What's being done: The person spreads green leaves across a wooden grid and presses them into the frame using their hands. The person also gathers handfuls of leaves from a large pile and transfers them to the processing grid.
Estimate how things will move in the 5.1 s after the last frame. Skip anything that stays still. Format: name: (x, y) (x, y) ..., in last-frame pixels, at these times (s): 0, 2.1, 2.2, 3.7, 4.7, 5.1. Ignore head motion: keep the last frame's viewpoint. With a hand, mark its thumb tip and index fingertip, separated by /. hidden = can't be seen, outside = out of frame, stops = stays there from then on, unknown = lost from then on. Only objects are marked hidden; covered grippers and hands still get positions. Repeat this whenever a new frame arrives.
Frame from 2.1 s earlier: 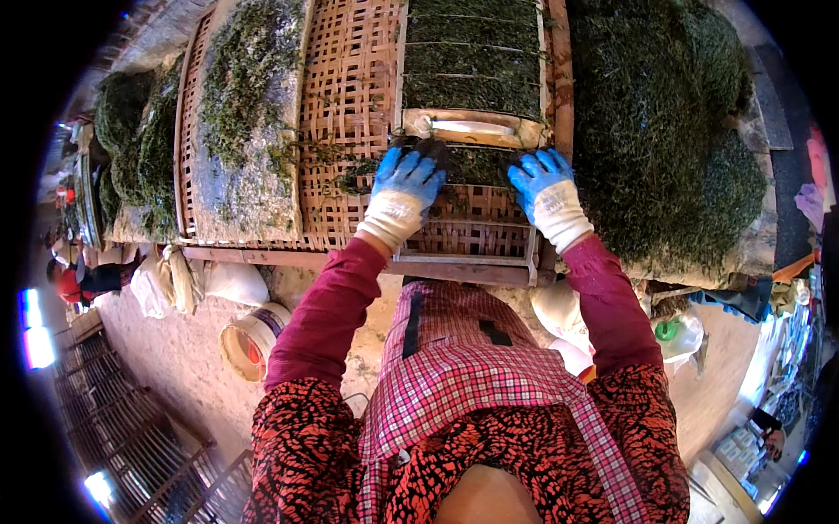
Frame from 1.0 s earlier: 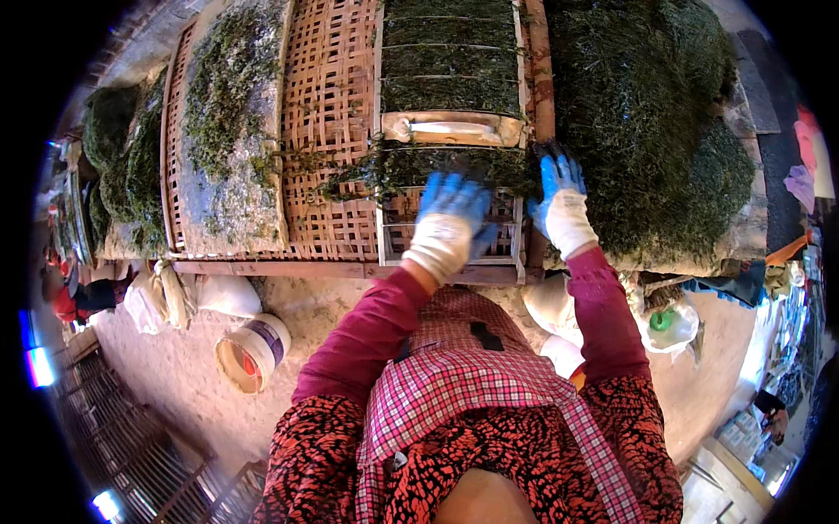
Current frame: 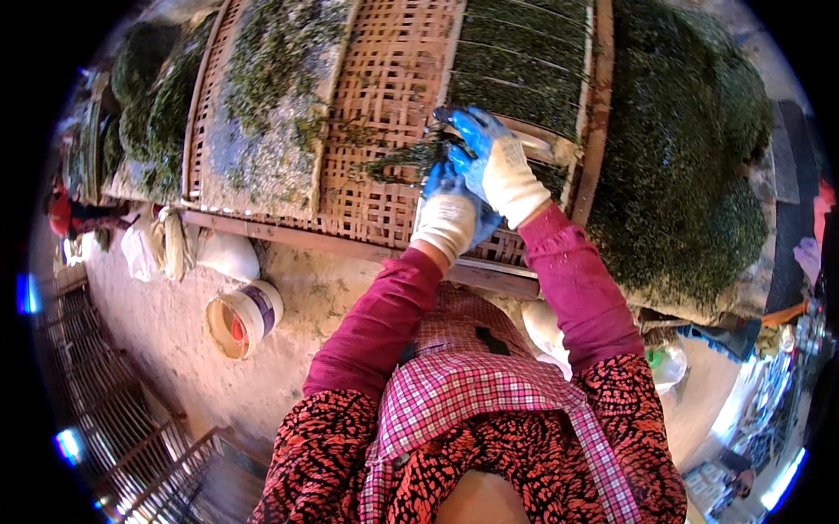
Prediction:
bunch of long green leaves: (417, 160) (485, 156) (472, 168) hidden hidden hidden
bunch of long green leaves: hidden hidden hidden hidden (703, 173) (790, 187)
left hand: (494, 209)/(483, 169) (448, 194)/(445, 164) (455, 203)/(452, 172) (534, 183)/(523, 145) (489, 173)/(485, 137) (494, 170)/(486, 134)
right hand: (454, 146)/(447, 113) (530, 185)/(529, 157) (512, 190)/(509, 163) (650, 225)/(660, 217) (700, 178)/(706, 168) unknown

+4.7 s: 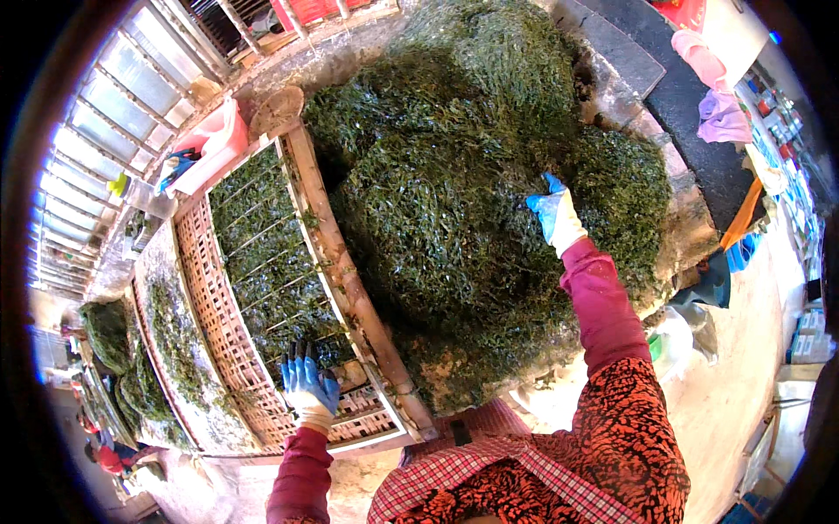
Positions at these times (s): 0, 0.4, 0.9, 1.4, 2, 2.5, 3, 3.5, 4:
bunch of long green leaves: (531, 183) (591, 113) (602, 73) (461, 285) (548, 198) (566, 92) (315, 32) (498, 203) (494, 279)
left hand: (325, 380)/(306, 357) (330, 372)/(309, 351) (336, 365)/(306, 338) (424, 221)/(469, 198) (535, 187)/(553, 162) unknown
right hand: (527, 196)/(535, 170) (612, 47)/(592, 19) outside (465, 263)/(398, 212) (570, 206)/(561, 176) (540, 176)/(542, 119) (550, 266)/(551, 260) (488, 331)/(486, 316) (521, 250)/(518, 210)

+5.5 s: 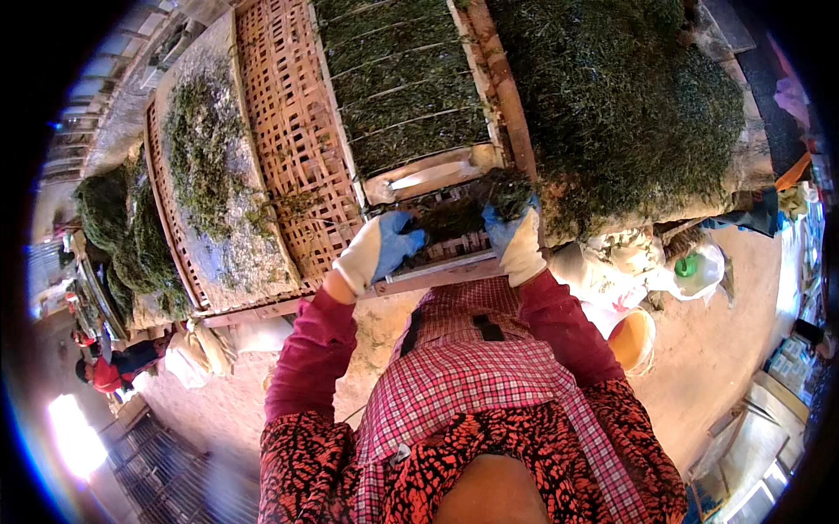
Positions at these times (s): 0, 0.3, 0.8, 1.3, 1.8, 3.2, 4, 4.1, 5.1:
bunch of long green leaves: (452, 216) (478, 197) (464, 202) (424, 212) (429, 209) (429, 210) (442, 204) (443, 206) (409, 214)
handful of short leaf scraps: hidden hidden hidden hidden hidden (219, 71) (205, 151) (209, 152) (445, 193)
left hand: (422, 233)/(421, 228) (440, 208)/(427, 198) (412, 218)/(401, 213) (372, 224)/(369, 208) (423, 253)/(406, 225) (451, 254)/(437, 210) (465, 256)/(449, 210) (463, 256)/(446, 211) (419, 260)/(404, 236)
right hand: (500, 207)/(505, 191) (524, 188)/(541, 177) (552, 186)/(556, 173) (472, 196)/(475, 187) (470, 200)/(472, 189) (215, 81)/(214, 61) (195, 149)/(189, 136) (197, 150)/(191, 137) (467, 199)/(453, 185)

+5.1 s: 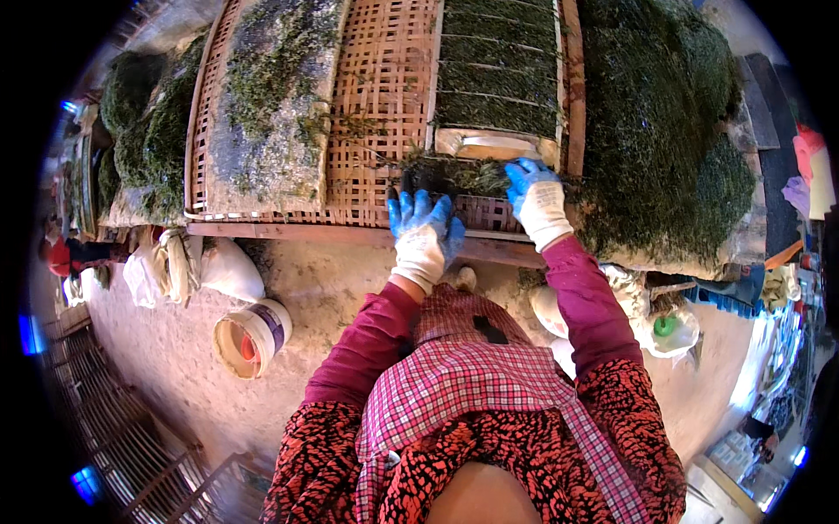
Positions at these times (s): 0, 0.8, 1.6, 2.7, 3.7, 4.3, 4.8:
wooden press block with white handle: (496, 145) (496, 145) (496, 145) (496, 145) (496, 145) (478, 186) (534, 183)
bunch of long green leaves: (461, 177) (483, 178) (478, 181) (514, 180) (478, 179) (502, 153) (502, 153)
left hand: (456, 223)/(447, 196) (462, 206)/(457, 192) (540, 232)/(530, 193) (472, 203)/(460, 186) (453, 208)/(441, 192) (421, 182)/(422, 174) (520, 187)/(519, 156)
right hand: (513, 184)/(506, 168) (506, 218)/(501, 192) (560, 193)/(562, 171) (421, 188)/(415, 165) (519, 176)/(523, 165) (503, 188)/(504, 187) (604, 194)/(611, 186)

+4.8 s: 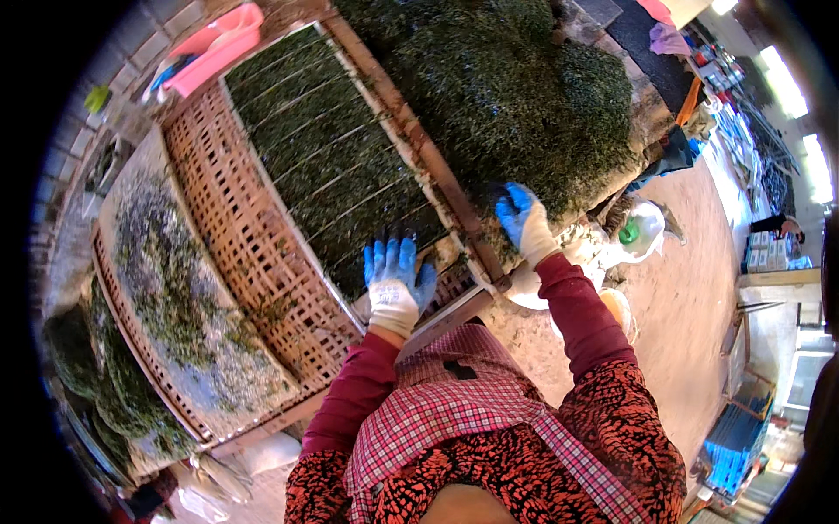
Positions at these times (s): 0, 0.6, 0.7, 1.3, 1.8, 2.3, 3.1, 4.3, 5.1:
bunch of long green leaves: hidden (537, 110) (531, 112) (600, 51) (605, 2) (652, 35) (615, 46) hidden (492, 244)
left hand: (428, 266)/(408, 240) (404, 281)/(385, 241) (402, 284)/(384, 245) (398, 284)/(377, 259) (414, 250)/(396, 218) (509, 12)/outside outside unknown
right hand: (500, 202)/(502, 189) (536, 137)/(543, 110) (533, 136)/(535, 112) (615, 23)/(616, 2) outside outside (599, 59)/(566, 48) (570, 129)/(569, 126) (495, 195)/(471, 186)

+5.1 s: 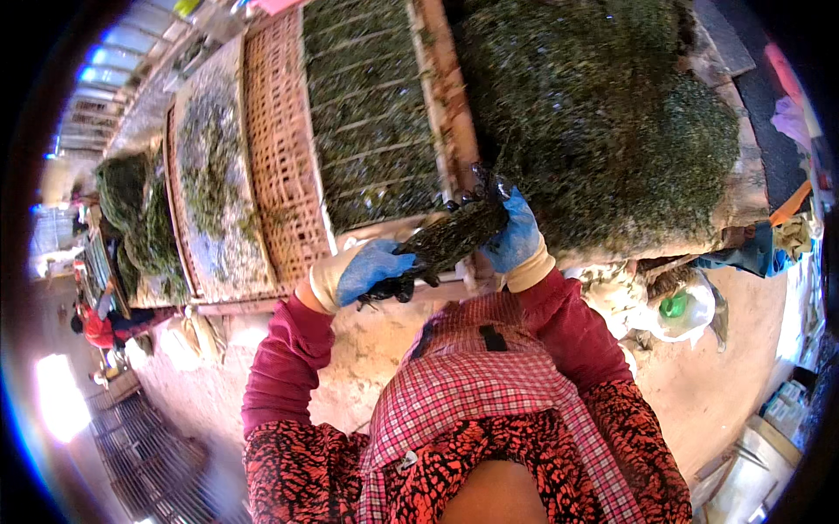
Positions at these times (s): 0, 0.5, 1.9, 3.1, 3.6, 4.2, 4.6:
bunch of long green leaves: (452, 236) (432, 251) (396, 261) (371, 273) (371, 273) (371, 273) (369, 266)
handful of short leaf scraps: hidden hidden hidden (200, 176) (218, 188) (259, 218) (361, 253)
left hand: (421, 255)/(435, 247) (380, 261)/(376, 254) (388, 293)/(374, 267) (249, 260)/(234, 256) (250, 261)/(236, 258) (259, 285)/(237, 264) (338, 306)/(322, 283)
right hand: (507, 189)/(485, 170) (500, 222)/(489, 207) (430, 256)/(436, 248) (203, 189)/(193, 171) (217, 192)/(218, 189) (267, 237)/(256, 215) (371, 267)/(361, 261)

